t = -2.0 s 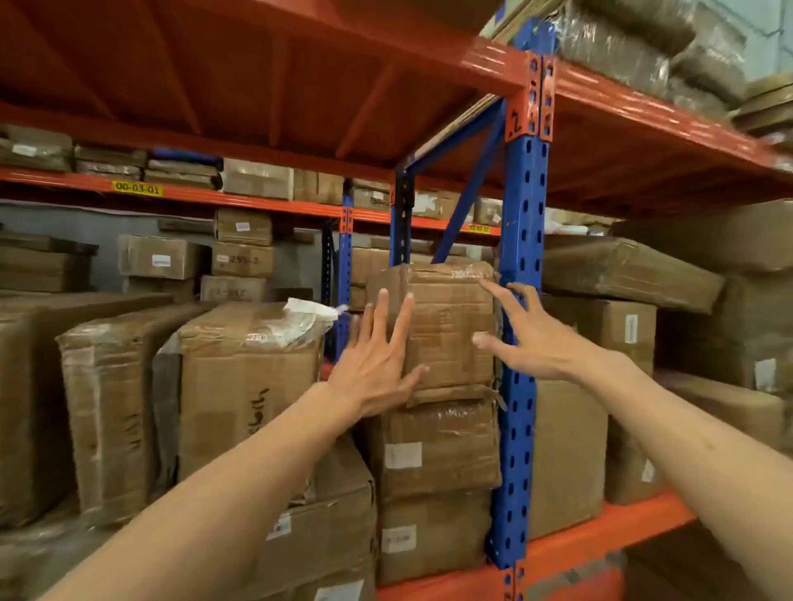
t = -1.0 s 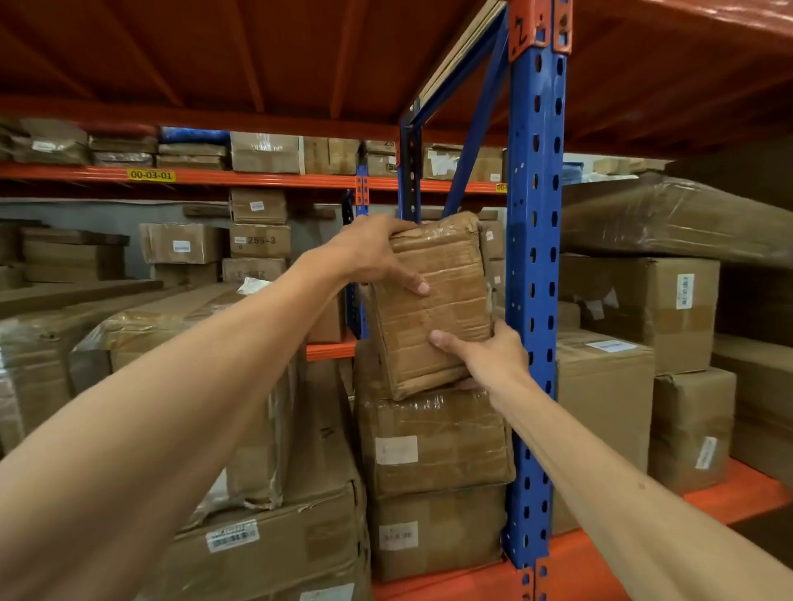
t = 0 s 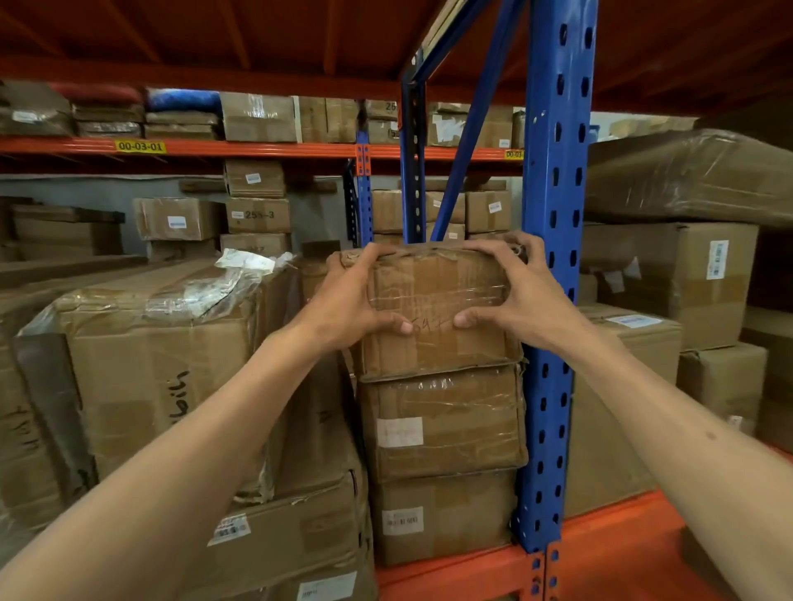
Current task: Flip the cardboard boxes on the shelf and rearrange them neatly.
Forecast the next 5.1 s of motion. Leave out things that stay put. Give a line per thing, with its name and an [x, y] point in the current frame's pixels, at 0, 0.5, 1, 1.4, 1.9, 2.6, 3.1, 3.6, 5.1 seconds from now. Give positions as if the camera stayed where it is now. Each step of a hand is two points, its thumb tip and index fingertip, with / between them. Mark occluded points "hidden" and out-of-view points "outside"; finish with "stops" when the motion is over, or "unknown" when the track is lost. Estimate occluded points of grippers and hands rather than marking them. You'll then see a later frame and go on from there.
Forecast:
cardboard box marked 'lebih': [167, 378] [167, 378] [167, 378] [149, 415] [86, 444] [161, 418] [219, 390] [189, 391] [264, 399]
left hand: [416, 328]/[394, 249] [414, 323]/[389, 254] [325, 245]/[304, 166] [292, 331]/[265, 266] [234, 268]/[208, 245] [281, 523]/[99, 400] [317, 465]/[141, 392] [179, 500]/[169, 323] [243, 451]/[203, 332]
right hand: [454, 322]/[466, 244] [450, 314]/[465, 246] [320, 393]/[379, 297] [177, 441]/[273, 392] [236, 408]/[293, 332] [193, 322]/[218, 276] [242, 313]/[241, 257] [281, 426]/[280, 258] [324, 430]/[291, 322]

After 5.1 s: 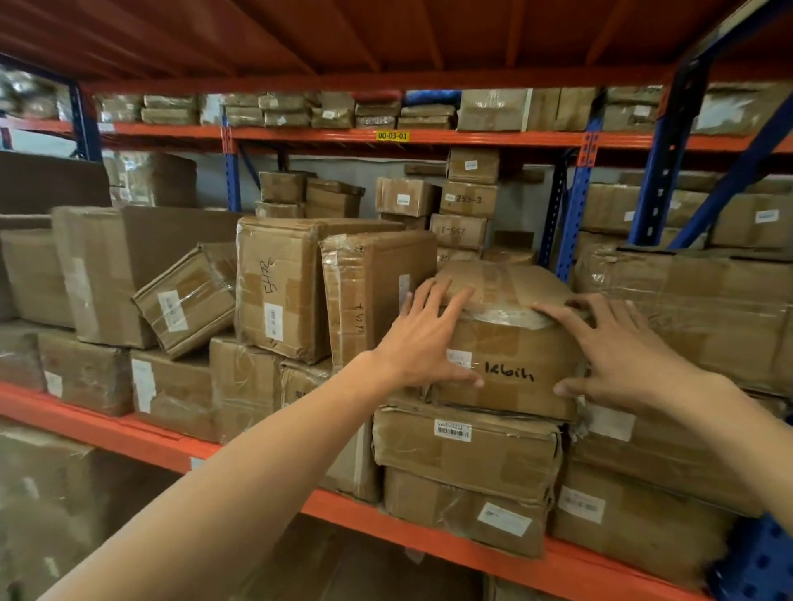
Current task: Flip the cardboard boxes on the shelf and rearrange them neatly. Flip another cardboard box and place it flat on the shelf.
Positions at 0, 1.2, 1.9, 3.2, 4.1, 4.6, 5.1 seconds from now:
cardboard box marked 'lebih': [506, 347] [305, 324] stops
thin flat cardboard box: [369, 291] [358, 295] [528, 271] [496, 273] [485, 267] stops
cardboard box marked '5472': [280, 288] [280, 288] [280, 288] [280, 288] [273, 286] [281, 283] [306, 275]
left hand: [481, 379]/[467, 286] [372, 354]/[330, 278] [474, 303]/[505, 230] [446, 277]/[404, 237] [309, 309]/[229, 299] [299, 287]/[240, 295] [325, 296]/[290, 246]
right hand: [546, 387]/[538, 293] [353, 293]/[343, 249] [529, 284]/[581, 255] [521, 283]/[563, 246] [238, 249]/[253, 194] [269, 246]/[297, 209] [323, 254]/[357, 196]

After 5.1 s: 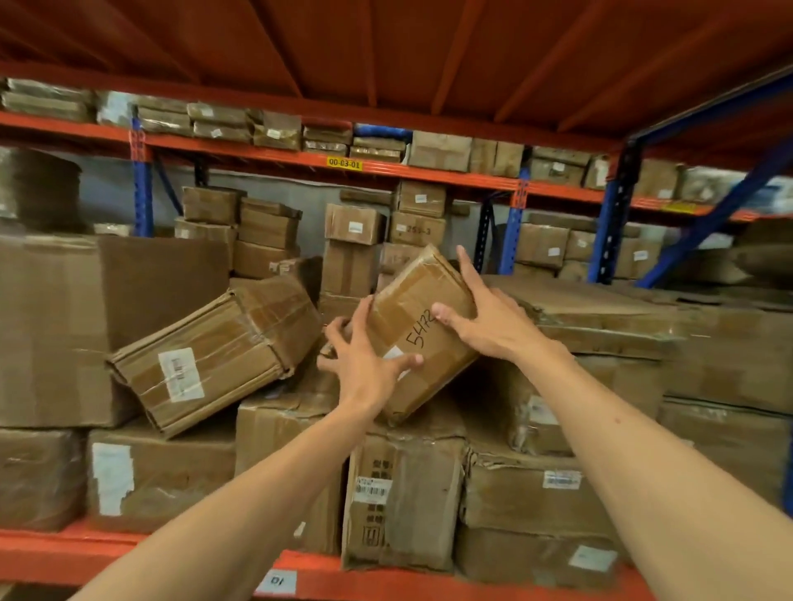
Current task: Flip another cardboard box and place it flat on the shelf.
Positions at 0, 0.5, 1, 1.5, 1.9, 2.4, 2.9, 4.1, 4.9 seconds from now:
cardboard box marked '5472': [418, 332] [404, 335] [402, 336] [431, 368] stops
cardboard box with slanted white label: [208, 359] [208, 359] [208, 359] [208, 359] [208, 359] [208, 359] [219, 353] [281, 315] [281, 324]
left hand: [420, 352]/[369, 295] [401, 379]/[342, 304] [372, 363]/[361, 300] [390, 379]/[408, 320] [383, 387]/[403, 325] [342, 370]/[337, 297] [152, 332]/[122, 324] [288, 284]/[309, 224] [243, 337]/[259, 234]
right hand: [427, 308]/[460, 246] [443, 353]/[382, 260] [422, 354]/[421, 278] [444, 373]/[475, 334] [440, 374]/[469, 339] [426, 352]/[450, 301] [237, 344]/[260, 284] [259, 339]/[322, 343] [281, 333]/[301, 238]

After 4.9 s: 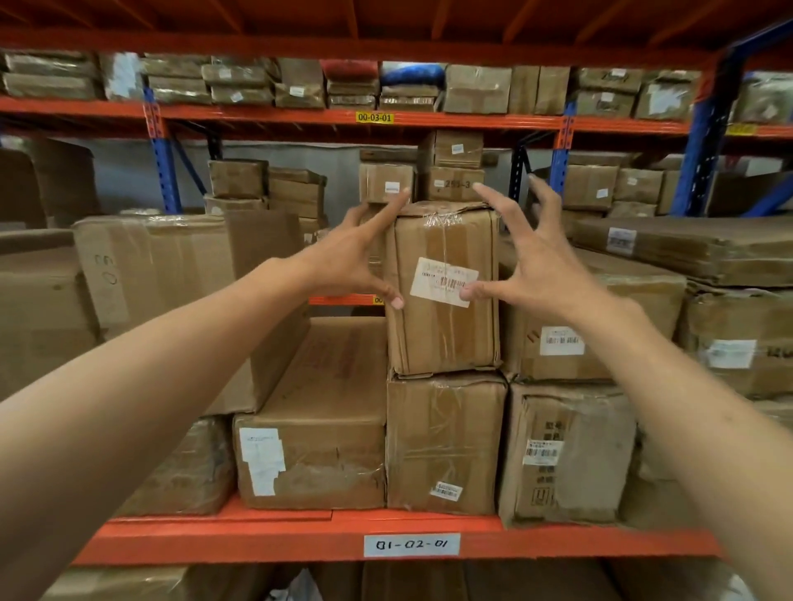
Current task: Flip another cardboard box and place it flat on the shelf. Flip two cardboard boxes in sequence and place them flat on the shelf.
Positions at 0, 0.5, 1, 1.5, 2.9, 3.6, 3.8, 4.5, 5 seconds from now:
cardboard box marked '3503': [174, 297] [174, 297] [174, 297] [181, 319] [248, 292] [266, 345] [266, 347] [264, 342] [253, 339]
left hand: [406, 307]/[407, 190] [415, 303]/[429, 209] [310, 277]/[278, 182] [203, 395]/[102, 322] [228, 348]/[180, 276] [214, 382]/[221, 296] [216, 385]/[223, 293] [234, 374]/[252, 290] [167, 385]/[167, 290]
right hand: [458, 298]/[476, 187] [467, 300]/[453, 207] [404, 240]/[406, 168] [158, 282]/[139, 199] [258, 301]/[272, 208] [272, 379]/[355, 312] [283, 376]/[349, 295] [304, 387]/[302, 285] [281, 368]/[291, 275]

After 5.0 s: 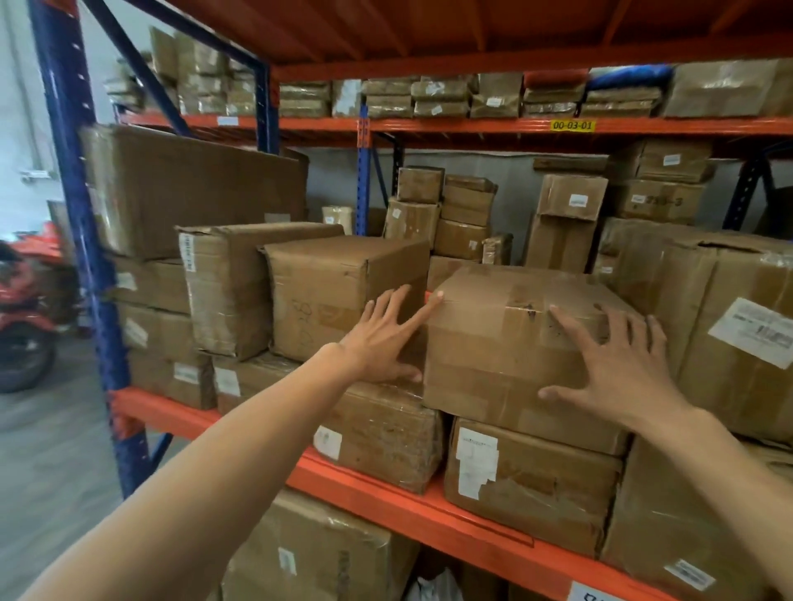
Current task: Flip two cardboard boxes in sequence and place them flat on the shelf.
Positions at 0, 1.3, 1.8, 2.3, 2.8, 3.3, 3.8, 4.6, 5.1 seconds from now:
cardboard box marked '3503': [527, 353] [481, 345] stops
cardboard box marked '4028': [332, 297] [350, 286] [362, 306] [364, 311] [371, 314] [370, 322] [371, 315] stops
long cardboard box with corner barcode: [229, 288] [229, 288] [229, 288] [229, 288] [229, 288] [229, 288] [244, 275] [232, 276] [242, 283]
left hand: [419, 373]/[436, 290] [327, 317]/[316, 231] [341, 313]/[386, 256] [339, 320]/[349, 243] [349, 321]/[359, 252] [347, 325]/[356, 257] [260, 310]/[199, 248] [245, 326]/[193, 275] [238, 337]/[222, 258]
right hand: [533, 384]/[557, 295] [360, 289]/[394, 259] [379, 344]/[418, 336] [360, 310]/[384, 245] [363, 313]/[393, 261] [368, 322]/[395, 268] [327, 299]/[346, 235] [203, 284]/[176, 222] [232, 305]/[234, 241]

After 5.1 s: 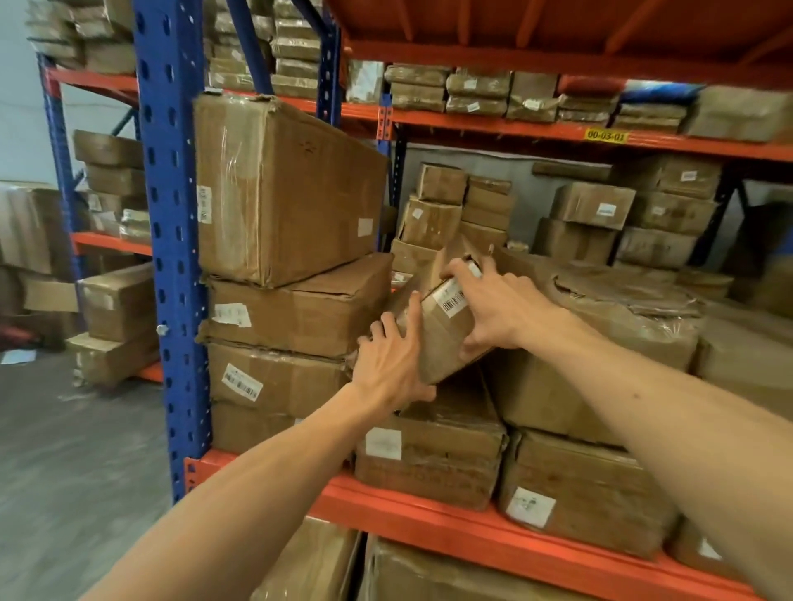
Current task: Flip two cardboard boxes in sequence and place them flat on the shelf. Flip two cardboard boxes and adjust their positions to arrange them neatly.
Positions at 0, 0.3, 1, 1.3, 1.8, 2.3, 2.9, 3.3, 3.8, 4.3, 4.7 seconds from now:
long cardboard box with corner barcode: [434, 322] [441, 337] [440, 369] [440, 367] [433, 368] stops
large long cardboard box with small barcode: [283, 192] [283, 192] [283, 192] [283, 192] [283, 192] [281, 196] [290, 199] [315, 199] [340, 211] [439, 264] [445, 309]
left hand: [435, 394]/[414, 291] [429, 406]/[429, 301] [424, 387]/[450, 337] [426, 390]/[424, 333] [397, 371]/[381, 302] [281, 253]/[193, 223] [289, 260]/[201, 214] [293, 271]/[219, 204] [313, 283]/[259, 198] [372, 302]/[367, 206] [393, 357]/[391, 257]
right hand: [462, 359]/[445, 271] [464, 379]/[468, 294] [455, 404]/[454, 338] [455, 395]/[469, 339] [453, 391]/[460, 329] [328, 216]/[334, 157] [250, 137]/[264, 93] [317, 168]/[282, 73] [366, 234]/[362, 117] [456, 304]/[501, 223] [478, 348]/[521, 286]

